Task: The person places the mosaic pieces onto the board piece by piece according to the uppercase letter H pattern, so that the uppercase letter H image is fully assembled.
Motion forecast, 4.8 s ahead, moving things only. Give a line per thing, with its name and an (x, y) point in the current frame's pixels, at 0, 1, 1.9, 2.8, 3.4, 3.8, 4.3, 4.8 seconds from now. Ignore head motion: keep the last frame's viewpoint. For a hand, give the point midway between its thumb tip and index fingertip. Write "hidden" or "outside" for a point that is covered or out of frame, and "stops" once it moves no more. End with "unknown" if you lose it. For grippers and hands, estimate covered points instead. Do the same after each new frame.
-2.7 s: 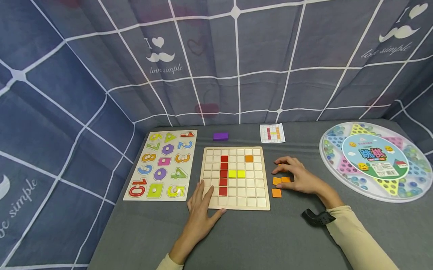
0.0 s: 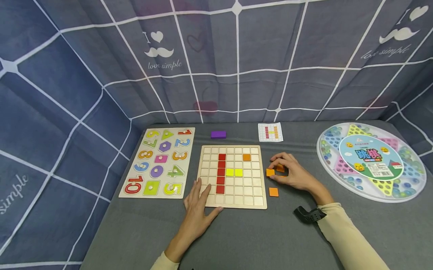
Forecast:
orange square mosaic tile: (270, 173) (247, 163) stops
right hand: (270, 175) (247, 165) (246, 167) (246, 167) (247, 168) (260, 174) (271, 190) (273, 193)

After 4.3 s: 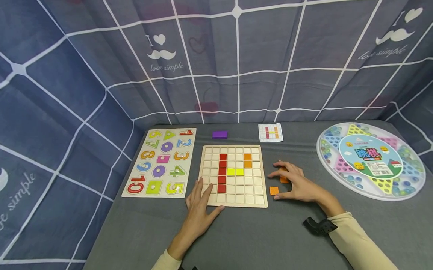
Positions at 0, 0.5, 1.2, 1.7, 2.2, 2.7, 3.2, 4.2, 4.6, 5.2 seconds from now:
orange square mosaic tile: (274, 191) (274, 190) (274, 189) (274, 189) (274, 188) (267, 178) (248, 170) stops
right hand: (271, 189) (274, 192) (275, 192) (275, 192) (275, 191) (267, 182) (249, 174) stops

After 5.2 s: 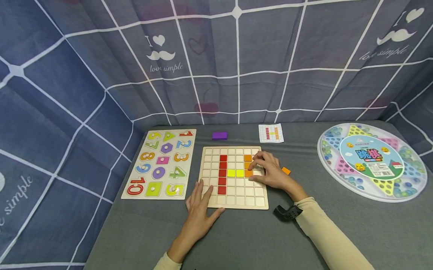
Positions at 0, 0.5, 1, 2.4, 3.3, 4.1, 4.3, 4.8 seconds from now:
orange square mosaic tile: (286, 171) (286, 171) hidden (285, 172) (286, 172) (270, 173) (255, 177) (249, 181)
right hand: (248, 177) (249, 177) (255, 172) (284, 174) (285, 173) (268, 176) (254, 181) (247, 185)

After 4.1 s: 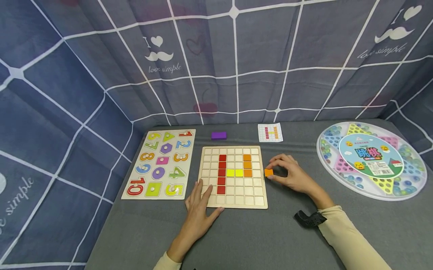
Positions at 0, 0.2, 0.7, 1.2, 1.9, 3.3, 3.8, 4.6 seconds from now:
orange square mosaic tile: (269, 173) (254, 177) (249, 181) stops
right hand: (268, 175) (253, 181) (246, 184) (246, 185) (246, 185) (287, 184) stops

